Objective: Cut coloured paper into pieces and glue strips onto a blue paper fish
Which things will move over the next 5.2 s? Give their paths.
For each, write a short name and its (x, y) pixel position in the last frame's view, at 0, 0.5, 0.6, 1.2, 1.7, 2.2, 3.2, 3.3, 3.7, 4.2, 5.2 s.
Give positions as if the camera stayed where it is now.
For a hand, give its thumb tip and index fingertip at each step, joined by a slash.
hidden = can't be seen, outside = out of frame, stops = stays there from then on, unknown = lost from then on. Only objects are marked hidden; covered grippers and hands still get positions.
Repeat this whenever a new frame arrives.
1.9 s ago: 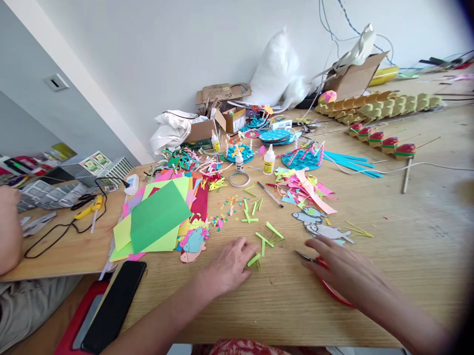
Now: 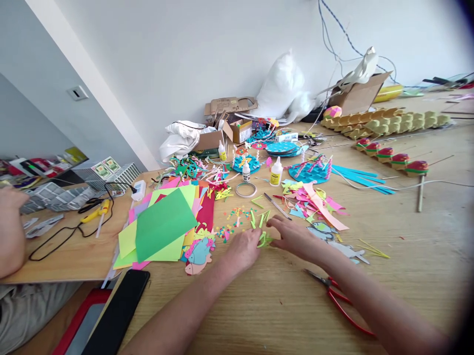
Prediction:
red-handled scissors: (339, 298) (339, 298) (339, 298) (339, 298) (339, 298) (339, 298) (339, 298) (339, 298) hidden hidden (356, 288)
bunch of light green paper strips: (264, 238) (263, 238) (264, 237) (265, 242) (267, 237) (268, 234) (269, 231) (264, 226) (227, 185) (219, 192) (219, 192)
right hand: (274, 241)/(265, 229) (272, 223)/(266, 221) (273, 221)/(269, 222) (264, 209)/(264, 205) (276, 233)/(267, 220) (275, 242)/(274, 234) (268, 235)/(267, 237) (267, 229)/(263, 232) (226, 190)/(226, 189) (221, 186)/(221, 183) (350, 295)/(341, 289)

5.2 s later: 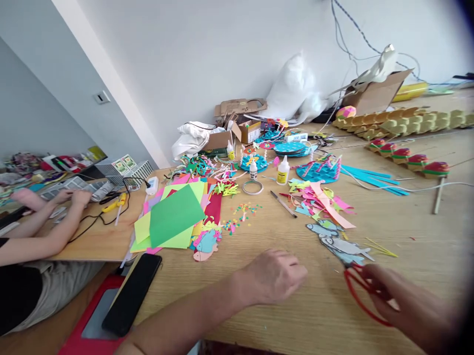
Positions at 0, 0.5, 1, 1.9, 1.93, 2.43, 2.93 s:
red-handled scissors: (361, 284) (379, 275) (405, 262) stops
blue paper fish: (207, 241) (210, 241) (209, 239) (259, 234) (259, 234) (259, 241) (259, 243)
left hand: (300, 279)/(295, 281) (213, 248)/(214, 238) (212, 248)/(208, 239) (254, 237)/(254, 224) (253, 235)/(253, 224) (248, 233)/(251, 234) (258, 246)/(261, 240)

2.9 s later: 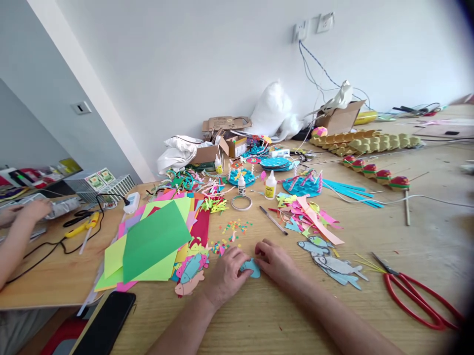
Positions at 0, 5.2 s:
left hand: (250, 271)/(253, 265) (218, 215)/(231, 215)
right hand: (259, 258)/(256, 258) (266, 188)/(267, 185)

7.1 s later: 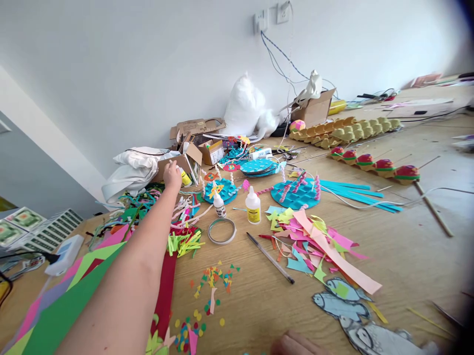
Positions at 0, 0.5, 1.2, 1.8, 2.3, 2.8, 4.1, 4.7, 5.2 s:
glue bottle with yellow label: (183, 177) (181, 203) hidden hidden hidden hidden hidden hidden hidden
glue bottle with yellow label: (253, 207) (253, 207) (252, 206) (244, 221) (250, 288) (251, 301) (244, 276) (254, 234) (246, 190)
small translucent glue cap: hidden hidden outside (197, 342) outside outside (142, 293) (169, 336) outside

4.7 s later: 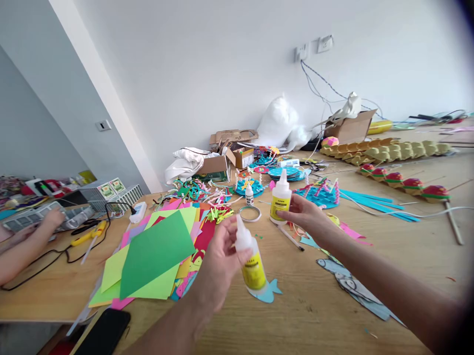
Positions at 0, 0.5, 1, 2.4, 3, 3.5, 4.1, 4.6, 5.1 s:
glue bottle with yellow label: (250, 258) (250, 263) (249, 268) (279, 270) (285, 251) (288, 253) (285, 251) (316, 227) (316, 227)
glue bottle with yellow label: (281, 200) (272, 185) (271, 190) (281, 189) stops
small translucent glue cap: (239, 221) (242, 235) (246, 249) (265, 222) (276, 223) (279, 222) (260, 211) (275, 232) hidden
right hand: (276, 212)/(275, 200) (269, 196)/(274, 189) (270, 192)/(272, 190) (291, 297)/(264, 271) (277, 275)/(272, 248) (278, 274)/(277, 250) (279, 270)/(279, 245) (301, 239)/(308, 224) (303, 236)/(309, 225)

